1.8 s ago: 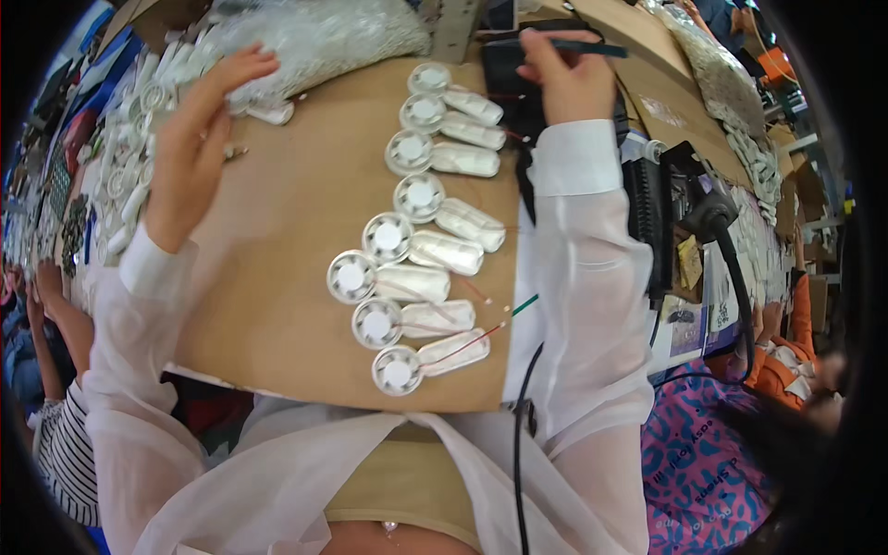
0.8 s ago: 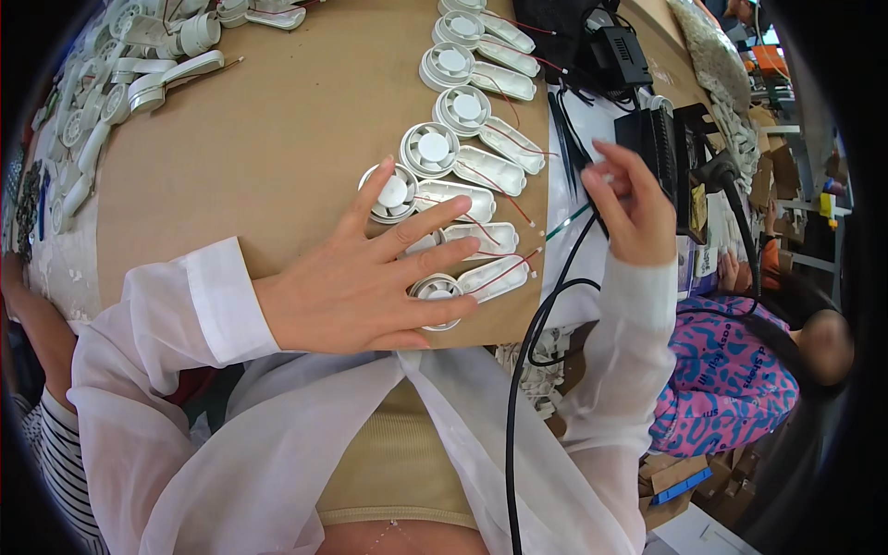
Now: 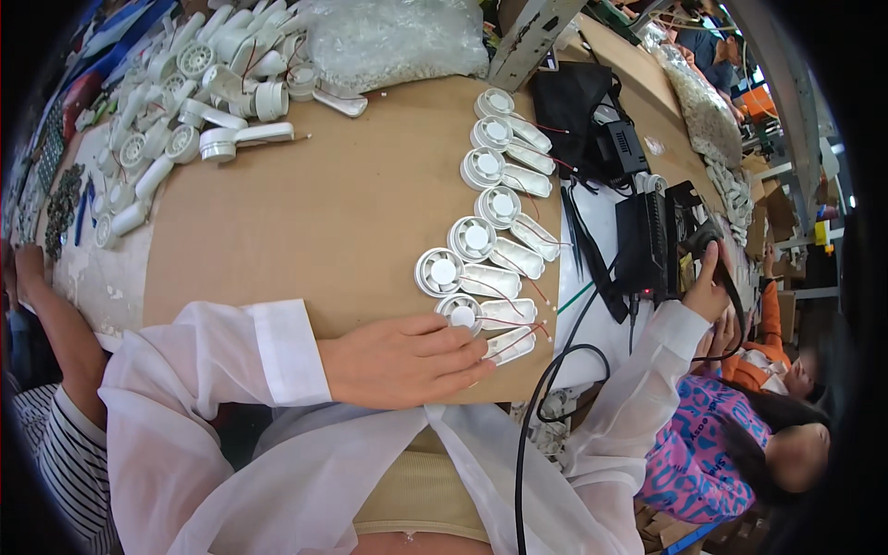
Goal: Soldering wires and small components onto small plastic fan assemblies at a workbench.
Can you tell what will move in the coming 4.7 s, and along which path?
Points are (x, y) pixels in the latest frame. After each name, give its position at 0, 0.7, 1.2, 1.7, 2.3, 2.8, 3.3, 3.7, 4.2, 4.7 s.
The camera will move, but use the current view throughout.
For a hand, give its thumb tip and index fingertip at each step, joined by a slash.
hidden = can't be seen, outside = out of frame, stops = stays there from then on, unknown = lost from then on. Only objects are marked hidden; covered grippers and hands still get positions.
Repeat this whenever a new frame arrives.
black soldering iron: (719, 266) (621, 338) (623, 352) (599, 349) (573, 353) (573, 352) (571, 352) (570, 350) hidden hidden
left hand: (445, 372)/(482, 358) (469, 371)/(495, 359) (471, 381)/(496, 358) (457, 364)/(483, 348) stops
right hand: (721, 250)/(720, 243) (644, 350)/(631, 328) (651, 348)/(631, 333) (618, 333)/(603, 335) (590, 338)/(578, 337) (587, 338)/(575, 337) stops

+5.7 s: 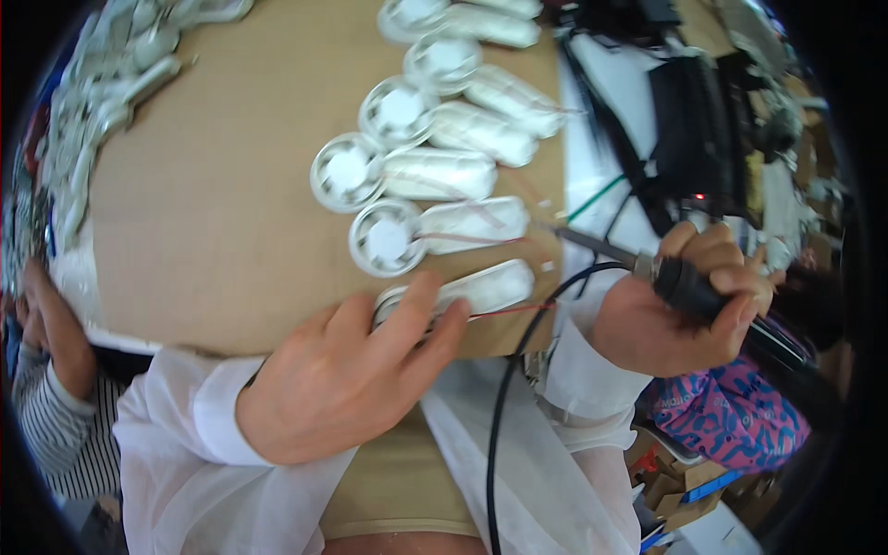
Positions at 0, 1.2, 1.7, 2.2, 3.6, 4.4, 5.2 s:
black soldering iron: (687, 287) (792, 124) (788, 120) (750, 76) (813, 268) (603, 230) (522, 240)
white fan assembly with red wire: (452, 298) (427, 319) stops
white fan assembly with red wire: (429, 232) (429, 232) (429, 232) (429, 232) (429, 232) (422, 257) (412, 250)
right hand: (744, 299)/(716, 276) (772, 141)/(793, 123) (769, 135)/(792, 117) (733, 107)/(765, 90) (831, 285)/(817, 250) (661, 219)/(627, 219) (576, 230)/(554, 232)

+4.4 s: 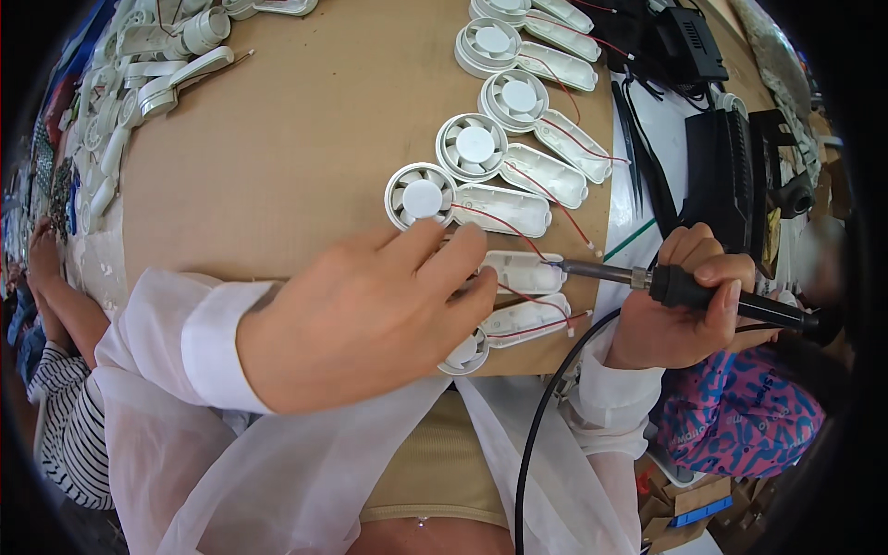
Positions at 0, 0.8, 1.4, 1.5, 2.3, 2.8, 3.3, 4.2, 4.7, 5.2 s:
black soldering iron: (680, 287) (622, 289) (608, 281) (606, 281) (602, 277) (609, 279) (614, 285) (619, 221) (586, 204) (577, 203)
left hand: (431, 294)/(478, 264) (425, 295)/(472, 259) (423, 294)/(469, 258) (425, 294)/(471, 259) (424, 292)/(464, 257) (424, 291)/(465, 260) (423, 292)/(463, 261) (378, 228)/(418, 202) (388, 229)/(427, 203) (383, 230)/(425, 201)
right hand: (723, 286)/(699, 282) (668, 290)/(646, 286) (650, 282)/(631, 274) (649, 282)/(630, 274) (636, 278)/(622, 271) (652, 279)/(630, 272) (663, 285)/(639, 280) (680, 213)/(642, 207) (637, 189)/(605, 189) (626, 188)/(594, 189)

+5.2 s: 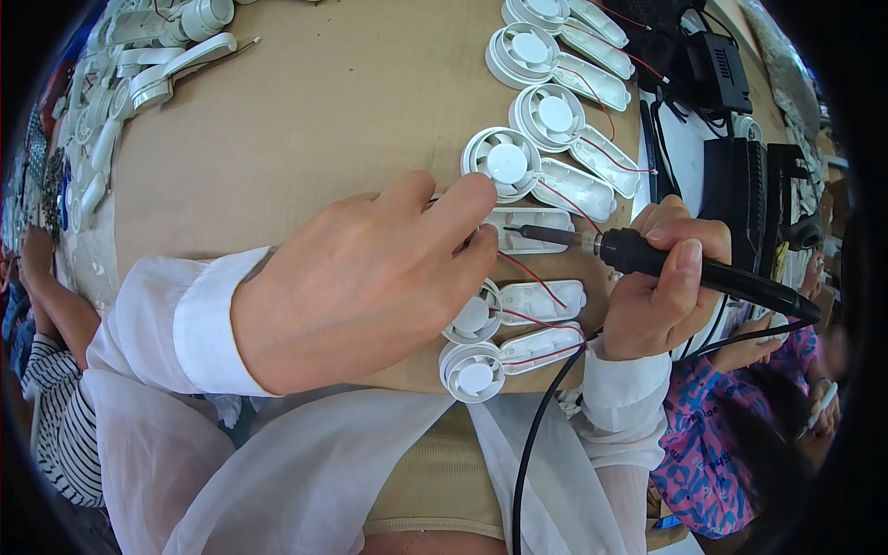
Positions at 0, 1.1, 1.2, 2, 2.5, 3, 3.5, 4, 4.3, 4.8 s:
black soldering iron: (634, 253) (656, 256) (692, 252) (700, 194) (685, 182) (683, 180) (685, 181) (697, 188) (704, 192) (741, 173)
white fan assembly with red wire: (491, 229) (487, 226) (488, 226) (522, 212) stops
white fan assembly with red wire: (538, 179) (538, 179) (538, 179) (547, 167) (546, 166) (545, 164) (546, 163) (544, 162) (542, 162) (554, 166)
left hand: (422, 258)/(472, 229) (417, 256)/(471, 227) (417, 258)/(471, 229) (495, 163)/(538, 148) (486, 170)/(535, 152) stops
right hand: (684, 246)/(651, 240) (710, 255)/(679, 244) (746, 246)/(717, 240) (743, 186)/(715, 180) (727, 175)/(702, 174) stops

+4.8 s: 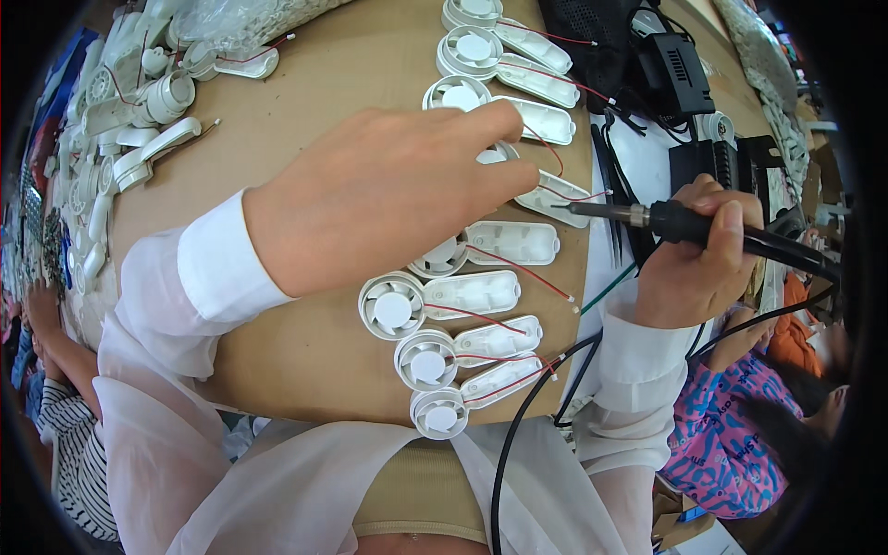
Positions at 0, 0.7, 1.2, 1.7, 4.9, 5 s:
black soldering iron: (679, 223) (640, 194) (636, 193) (636, 190) (617, 102) (618, 102)
white fan assembly with red wire: (526, 185) (518, 184) (516, 184) hidden (508, 188) (508, 188)
right hand: (726, 209)/(701, 204) (682, 185)/(657, 179) (677, 185)/(653, 180) (677, 179)/(654, 178) (655, 82)/(629, 85) (657, 83)/(631, 86)

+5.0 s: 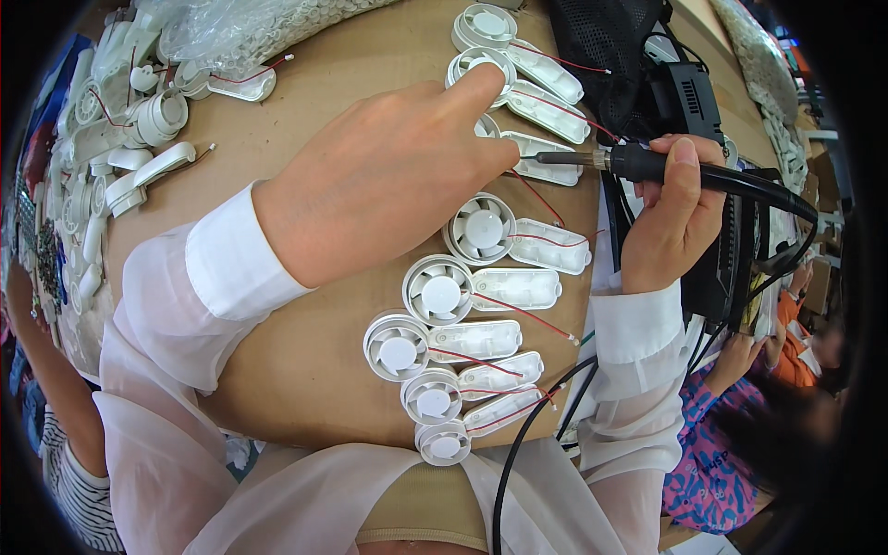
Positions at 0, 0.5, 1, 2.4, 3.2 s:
black soldering iron: (640, 164) (734, 140) (696, 122) (634, 108) (635, 109)
left hand: (452, 167)/(472, 153) (483, 113)/(501, 97) (480, 81)/(507, 77) (443, 101)/(474, 95) (439, 101)/(473, 96)
right hand: (682, 149)/(654, 146) (777, 137)/(750, 120) (739, 110)/(709, 102) (672, 84)/(646, 89) (671, 84)/(648, 90)

